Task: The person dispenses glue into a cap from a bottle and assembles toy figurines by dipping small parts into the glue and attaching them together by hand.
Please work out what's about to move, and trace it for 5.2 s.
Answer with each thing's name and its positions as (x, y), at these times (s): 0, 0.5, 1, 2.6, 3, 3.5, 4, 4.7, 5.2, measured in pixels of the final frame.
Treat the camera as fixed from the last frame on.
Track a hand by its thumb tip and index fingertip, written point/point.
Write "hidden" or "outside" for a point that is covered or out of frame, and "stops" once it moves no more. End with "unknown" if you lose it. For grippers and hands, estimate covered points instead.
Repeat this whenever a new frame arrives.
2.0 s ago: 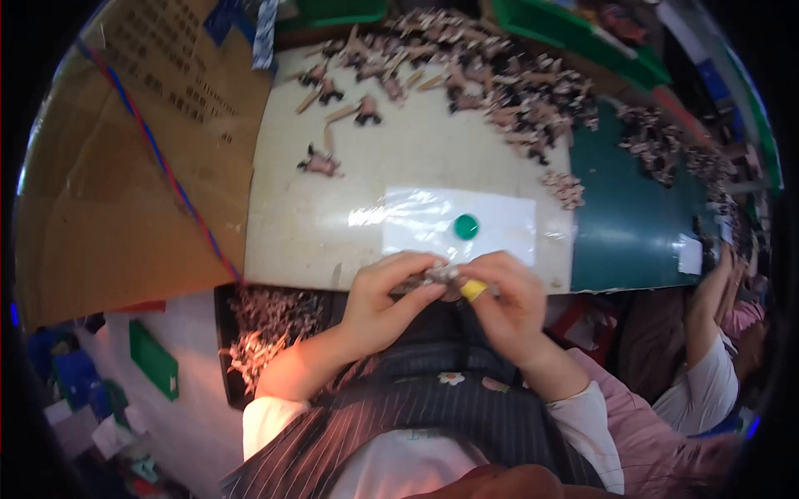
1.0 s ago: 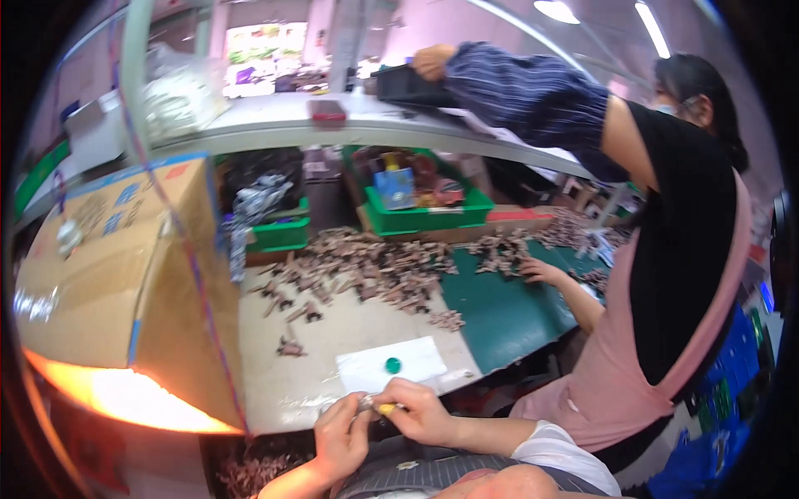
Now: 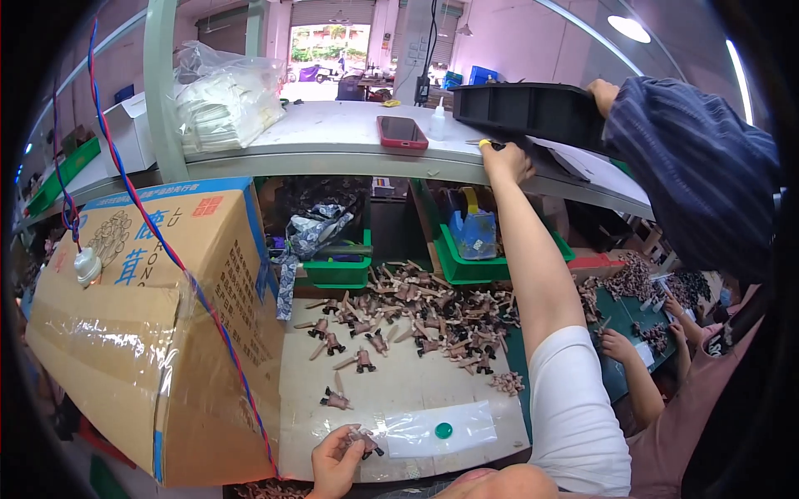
brown toy figurine with sword: (363, 443) (362, 448) (370, 446) (435, 458) (441, 454) (442, 457) (413, 480) hidden hidden
brown toy figurine with sword: (336, 400) (336, 400) (336, 400) (336, 400) (336, 400) (336, 400) (336, 400) (336, 400) (363, 430)
black-headed key: (494, 145) (458, 138) (454, 136) (352, 133) (352, 133) (352, 133) hidden hidden hidden
left hand: (360, 443)/(356, 426) (358, 448)/(356, 432) (370, 447)/(368, 432) (433, 458)/(434, 441) (440, 454)/(442, 437) (439, 460)/(440, 443) (407, 486)/(406, 470) outside (321, 410)/(332, 386)
right hand: (483, 144)/(503, 150) (447, 141)/(463, 144) (434, 136)/(447, 131) (702, 384)/(670, 390) (727, 391)/(699, 397) (705, 410)/(672, 420) (511, 456)/(515, 464) (517, 451)/(523, 452) (552, 411)/(551, 410)

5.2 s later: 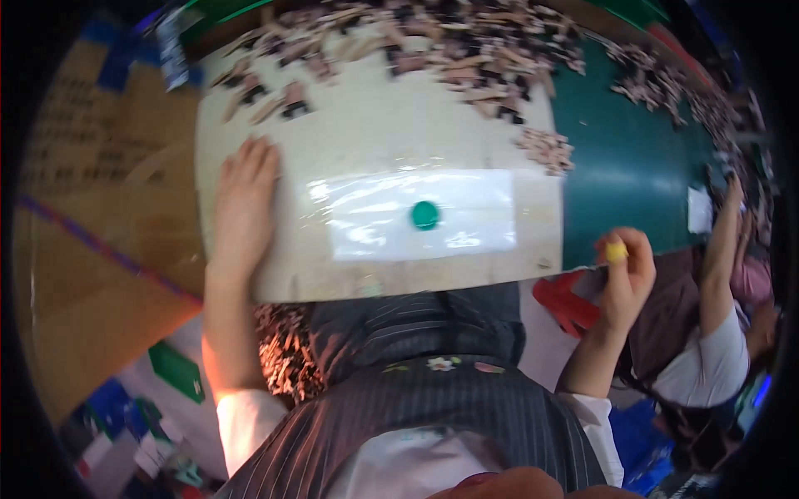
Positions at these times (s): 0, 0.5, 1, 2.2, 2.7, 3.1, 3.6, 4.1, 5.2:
brown toy figurine with sword: (283, 229) (333, 282) (379, 264) (399, 278) (407, 288) (407, 291) hidden hidden hidden
brown toy figurine with sword: (293, 100) (293, 100) (293, 100) (293, 100) (293, 100) (293, 100) (293, 100) hidden (384, 273)
small pale figurine part: hidden hidden (476, 222) (428, 266) (424, 280) (421, 287) hidden hidden hidden
small pale figurine part: hidden hidden hidden hidden hidden hidden hidden (577, 175) (447, 218)
left hand: (256, 188)/(270, 148) (344, 295)/(329, 252) (387, 272)/(387, 240) (404, 283)/(410, 251) (410, 290)/(414, 262) (408, 296)/(411, 268) (250, 338)/(241, 322) (307, 77)/(283, 78) (379, 285)/(376, 257)
right hand: (611, 240)/(610, 237) (560, 184)/(567, 172) (487, 226)/(481, 217) (451, 270)/(440, 260) (445, 293)/(429, 281) (435, 293)/(428, 284) (586, 174)/(594, 159) (583, 183)/(585, 170) (475, 227)/(458, 215)

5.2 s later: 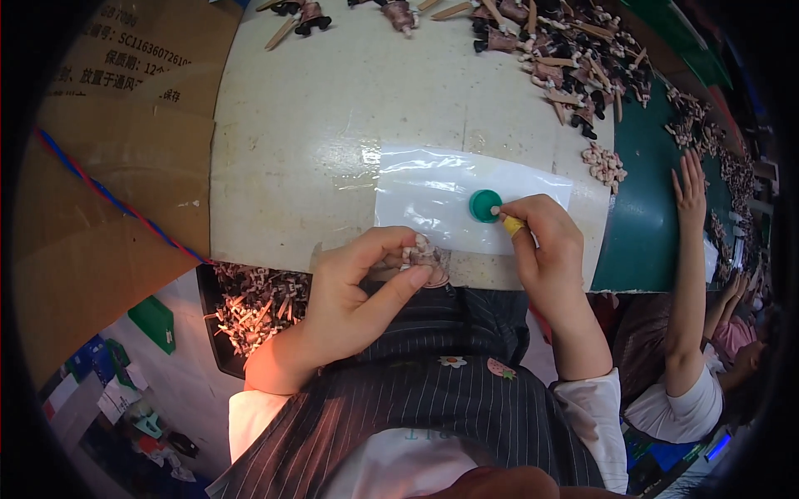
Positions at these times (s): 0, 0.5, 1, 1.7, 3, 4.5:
brown toy figurine with sword: (424, 261) (453, 270) (473, 285) (454, 287) hidden hidden
brown toy figurine with sword: (398, 15) (398, 15) (398, 15) (398, 15) (438, 85) (475, 280)
small pale figurine part: (496, 211) (506, 255) (480, 276) (454, 282) hidden hidden
small pale figurine part: hidden hidden hidden hidden (523, 217) (484, 269)
left hand: (417, 273)/(419, 241) (443, 278)/(453, 245) (456, 288)/(472, 256) (436, 291)/(447, 263) (434, 96)/(428, 68) (459, 282)/(473, 248)
right hand: (521, 227)/(510, 210) (520, 262)/(512, 249) (500, 289)/(490, 273) (473, 296)/(469, 279) (537, 228)/(532, 215) (501, 281)/(494, 268)

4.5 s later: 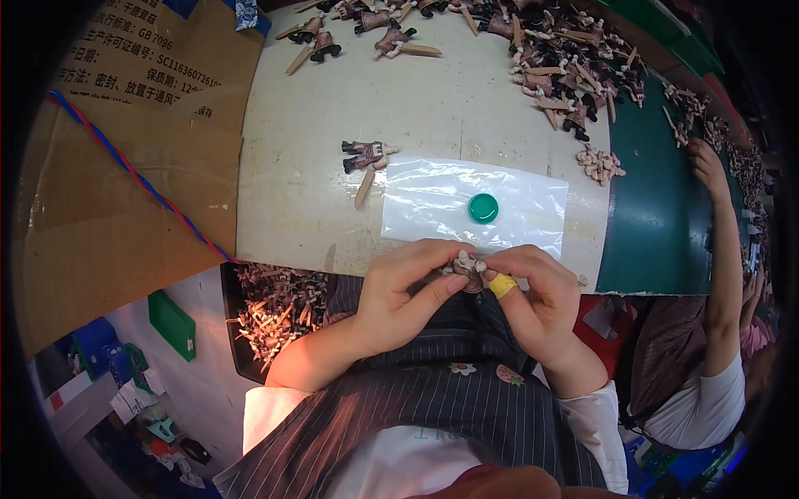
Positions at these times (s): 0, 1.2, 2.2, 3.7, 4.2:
brown toy figurine with sword: (467, 271) (446, 313) hidden hidden hidden
brown toy figurine with sword: (367, 156) (367, 156) (368, 153) (449, 271) (456, 283)
small pale figurine part: (481, 266) (449, 311) hidden hidden hidden
small pale figurine part: hidden hidden (625, 176) (479, 261) (466, 277)
left hand: (458, 279)/(470, 247) (432, 311)/(439, 291) (371, 166)/(375, 135) (441, 280)/(444, 248) (450, 292)/(459, 259)
right hand: (497, 278)/(489, 264) (462, 318)/(460, 307) (626, 190)/(624, 173) (499, 270)/(488, 254) (481, 293)/(472, 274)

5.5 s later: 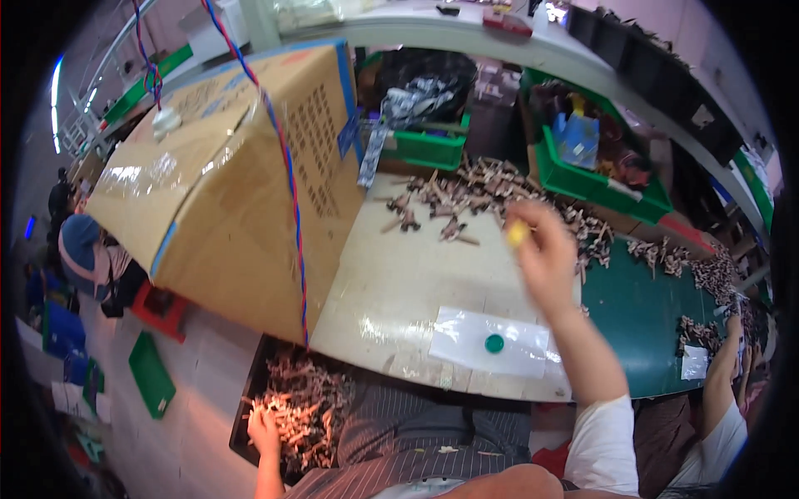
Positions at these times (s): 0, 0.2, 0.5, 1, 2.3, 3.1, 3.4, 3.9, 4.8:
small white glue bottle: (541, 19) (541, 19) (550, 18) (529, 9) (522, 347) (521, 339) (522, 343) (533, 328) hidden
left hand: (267, 414)/(264, 406) (263, 414)/(247, 410) (290, 418)/(276, 407) (285, 415)/(274, 406) (318, 402)/(302, 379) (278, 417)/(272, 403) (302, 406)/(302, 394) (327, 394)/(331, 383) (449, 203)/(428, 177)
right hand: (514, 234)/(513, 212) (572, 55)/(582, 47) (539, 18)/(558, 22) (526, 15)/(533, 17) (537, 362)/(531, 343) (544, 353)/(533, 338) (542, 354)/(532, 341) (544, 347)/(543, 330) (533, 9)/(552, 18)

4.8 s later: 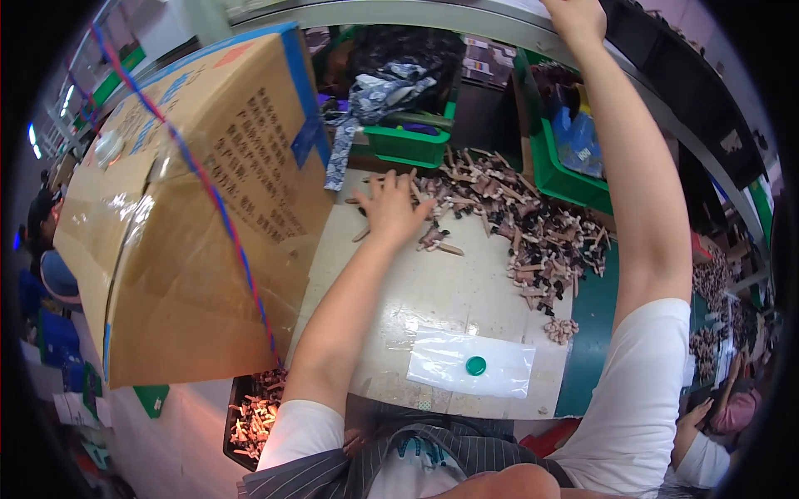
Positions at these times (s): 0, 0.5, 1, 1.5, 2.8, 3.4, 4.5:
brown toy figurine with sword: hidden hidden hidden (433, 241) (414, 388) (421, 382) (431, 392)
small pale figurine part: hidden hidden hidden hidden hidden (555, 367) (539, 389)
brown toy figurine with sword: hidden hidden (365, 265) hidden (389, 294) stops
left hand: (430, 205)/(406, 174) (430, 249)/(408, 215) (435, 255)/(429, 228) (432, 237)/(425, 227) (410, 390)/(411, 373) (416, 383)/(417, 366) (427, 398)/(435, 382)
right hand: outside (462, 173)/(466, 172) (538, 226)/(530, 210) (582, 336)/(583, 327) (557, 371)/(559, 371) (553, 376)/(561, 369) (546, 395)/(543, 391)

